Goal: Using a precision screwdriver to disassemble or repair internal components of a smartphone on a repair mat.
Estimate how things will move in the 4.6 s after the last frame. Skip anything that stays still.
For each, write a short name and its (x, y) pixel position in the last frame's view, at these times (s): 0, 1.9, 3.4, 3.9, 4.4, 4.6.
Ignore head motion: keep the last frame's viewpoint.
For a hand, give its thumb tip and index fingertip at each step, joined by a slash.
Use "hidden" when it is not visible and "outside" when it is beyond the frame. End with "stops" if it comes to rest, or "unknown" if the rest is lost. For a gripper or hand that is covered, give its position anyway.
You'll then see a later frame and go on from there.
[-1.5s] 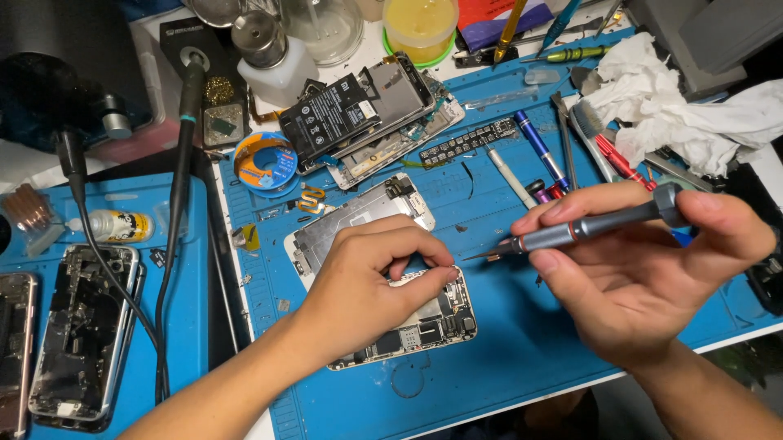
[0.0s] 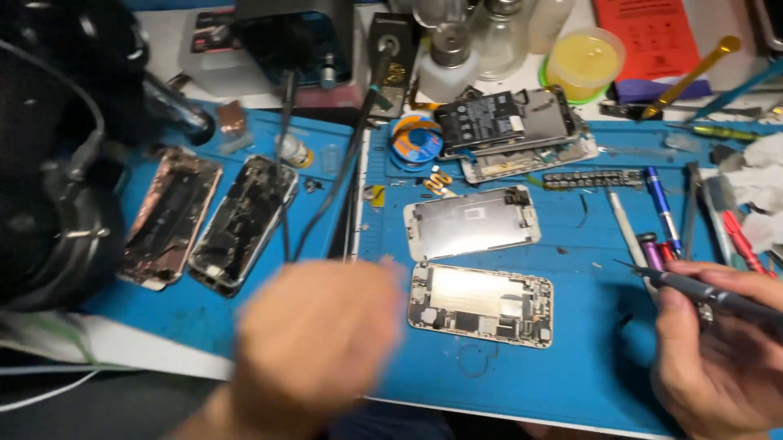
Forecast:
gray precision screwdriver with red rings: (710, 295) (666, 238) (736, 273) (712, 244) (747, 249) (752, 251)
left hand: (404, 285)/(394, 307) (63, 59)/(63, 64) outside/(274, 409) (532, 271)/(539, 267) (553, 255)/(553, 255) (555, 258)/(553, 250)
right hand: (671, 289)/(711, 278) (670, 251)/(664, 227) (673, 270)/outside (665, 261)/(780, 236) (688, 264)/outside (692, 268)/outside

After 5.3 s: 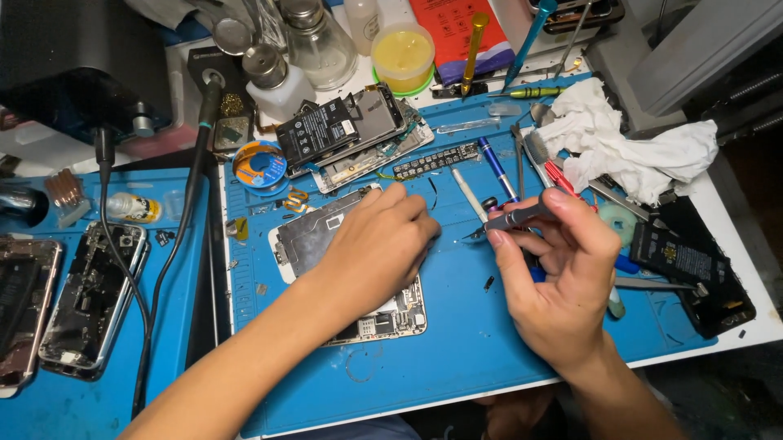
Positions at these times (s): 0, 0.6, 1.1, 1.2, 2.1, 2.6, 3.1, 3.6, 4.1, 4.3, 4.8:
gray precision screwdriver with red rings: (515, 218) (518, 221) (540, 214) (542, 214) (514, 278) (500, 297) (489, 300) (477, 304) (459, 302) stops
left hand: (419, 239)/(415, 245) (423, 232)/(418, 233) (443, 242)/(443, 245) (449, 240)/(446, 242) (390, 292)/(376, 263) (392, 305)/(367, 265) (393, 311)/(373, 268) (394, 308)/(376, 269) (394, 298)/(381, 268) stops
right hand: (495, 240)/(552, 199) (493, 244)/(554, 208) (518, 233)/(590, 199) (519, 232)/(593, 198) (492, 290)/(581, 270) (471, 306)/(556, 297) (465, 310)/(539, 297) (455, 316)/(521, 312) (436, 317)/(491, 309) (435, 310)/(494, 307) (436, 312)/(496, 304)

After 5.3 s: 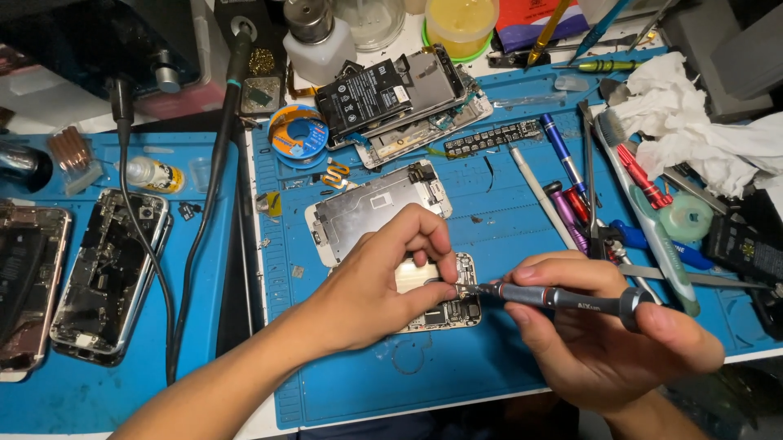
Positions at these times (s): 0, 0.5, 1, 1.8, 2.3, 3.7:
gray precision screwdriver with red rings: (563, 299) (565, 299) (564, 300) (561, 300) (528, 267) (499, 271)
left hand: (455, 291)/(444, 256) (454, 299)/(442, 253) (455, 293)/(443, 257) (456, 294)/(446, 257) (440, 288)/(456, 264) (437, 298)/(450, 272)
right hand: (516, 312)/(638, 311) (519, 311)/(643, 309) (517, 313)/(640, 312) (515, 315)/(639, 312) (501, 293)/(573, 255) (496, 302)/(520, 274)

